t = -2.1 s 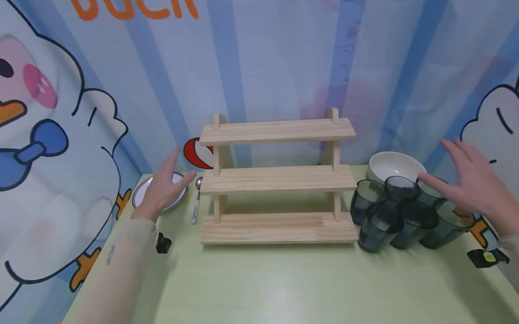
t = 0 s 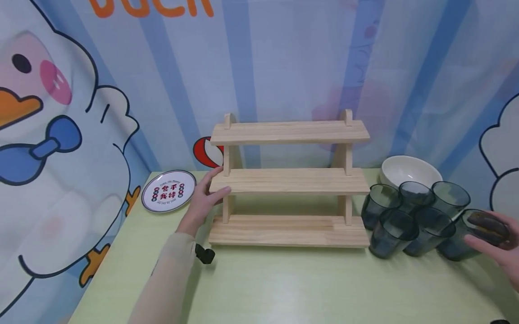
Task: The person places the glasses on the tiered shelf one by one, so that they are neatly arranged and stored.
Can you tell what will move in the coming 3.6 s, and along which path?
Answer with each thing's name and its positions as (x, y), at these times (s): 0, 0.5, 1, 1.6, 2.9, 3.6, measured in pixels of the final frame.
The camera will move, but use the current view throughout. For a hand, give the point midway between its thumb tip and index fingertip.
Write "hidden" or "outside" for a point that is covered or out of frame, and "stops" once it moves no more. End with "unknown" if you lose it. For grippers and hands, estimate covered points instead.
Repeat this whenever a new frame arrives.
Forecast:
smoky blue drinking glass: (474, 235) (468, 212) (458, 178) (356, 154) (286, 110) (277, 108)

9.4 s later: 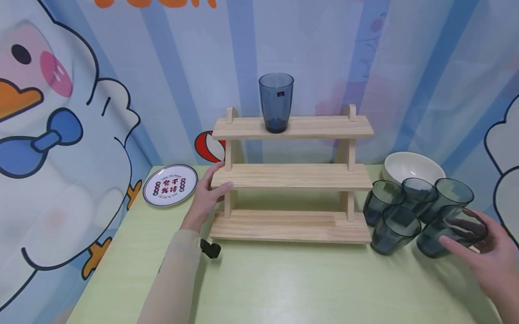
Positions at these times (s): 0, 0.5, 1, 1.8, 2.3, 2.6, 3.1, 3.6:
smoky blue drinking glass: (451, 232) (472, 218) (450, 195) (380, 157) (356, 129) (346, 113) (336, 102) (327, 100)
right hand: (439, 215) (458, 205) (434, 183) (366, 144) (344, 119) (336, 105) (328, 93) (319, 89)

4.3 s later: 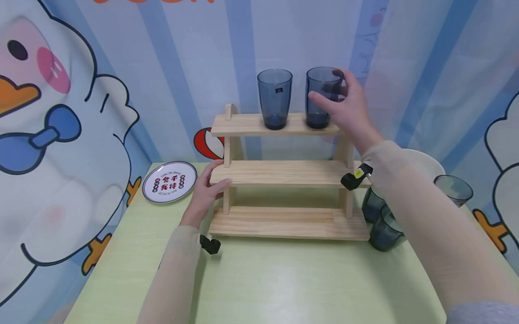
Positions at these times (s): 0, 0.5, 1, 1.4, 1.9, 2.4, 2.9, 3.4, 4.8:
smoky blue drinking glass: (387, 231) (387, 231) (387, 231) (387, 231) (387, 231) (387, 231) (387, 231) (393, 226) (403, 232)
right hand: (317, 86) (324, 92) (343, 105) (366, 119) (387, 149) (391, 191) (390, 208) (387, 213) (393, 217)

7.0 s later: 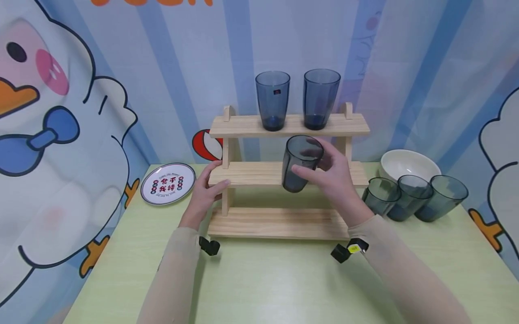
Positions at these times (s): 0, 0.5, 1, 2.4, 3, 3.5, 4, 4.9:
smoky blue drinking glass: (301, 164) (285, 157) (278, 154) stops
right hand: (296, 153) (279, 146) (273, 144) (286, 151) (330, 159) (372, 167) (421, 165) (435, 181)

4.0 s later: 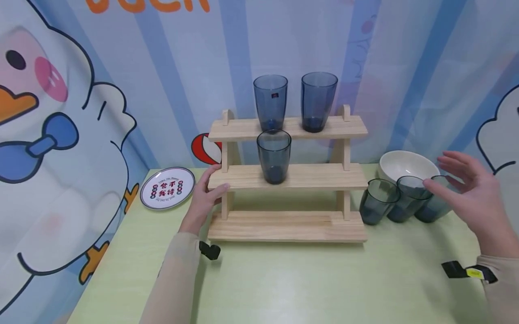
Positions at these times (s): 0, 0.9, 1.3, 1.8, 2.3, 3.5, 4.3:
smoky blue drinking glass: (439, 200) (439, 200) (442, 198) (441, 199) (445, 204) (467, 188) (398, 168)
right hand: (419, 165) (434, 181) (427, 184) (427, 186) (432, 189) (457, 173) (402, 155)

